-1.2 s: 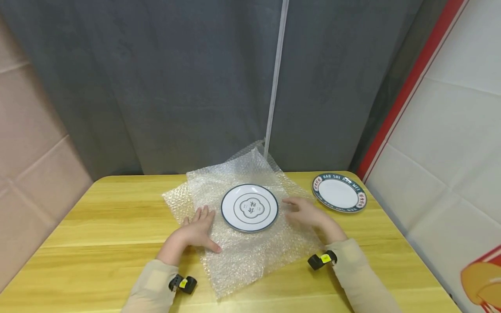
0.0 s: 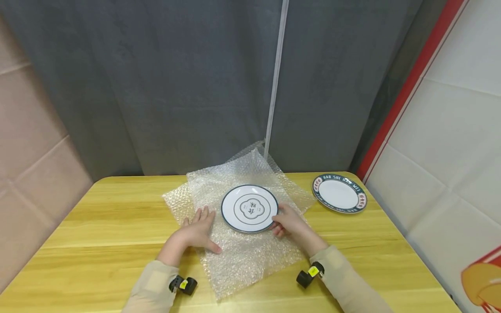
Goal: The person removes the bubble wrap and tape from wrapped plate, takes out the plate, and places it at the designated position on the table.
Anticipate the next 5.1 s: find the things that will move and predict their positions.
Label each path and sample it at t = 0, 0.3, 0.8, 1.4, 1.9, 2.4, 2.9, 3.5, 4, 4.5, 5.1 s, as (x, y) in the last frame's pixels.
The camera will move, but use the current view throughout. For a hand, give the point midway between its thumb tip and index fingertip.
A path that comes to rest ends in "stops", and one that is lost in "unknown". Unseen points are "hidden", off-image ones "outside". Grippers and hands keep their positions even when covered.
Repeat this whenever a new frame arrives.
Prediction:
white plate with blue rim and flower emblem: (250, 209) (250, 208) (250, 208) (252, 208) (257, 203) (268, 194) (281, 186) (295, 181) (308, 180) (322, 181) (333, 184)
right hand: (274, 214) (275, 214) (274, 214) (276, 214) (281, 209) (294, 201) (307, 195) (321, 192) (332, 192) (344, 194) (352, 200)

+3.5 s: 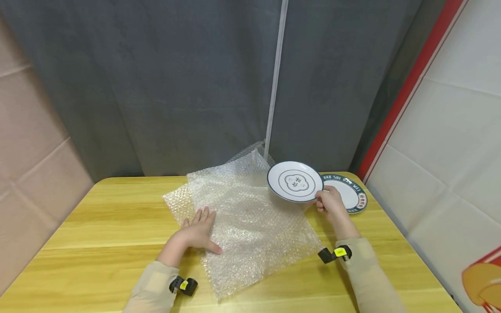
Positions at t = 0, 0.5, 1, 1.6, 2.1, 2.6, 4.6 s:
white plate with blue rim and flower emblem: (295, 182) (308, 180) (322, 181) (333, 184) (339, 187) (341, 190) (341, 193)
right hand: (321, 192) (332, 192) (344, 194) (352, 200) (359, 203) (364, 205) (363, 216)

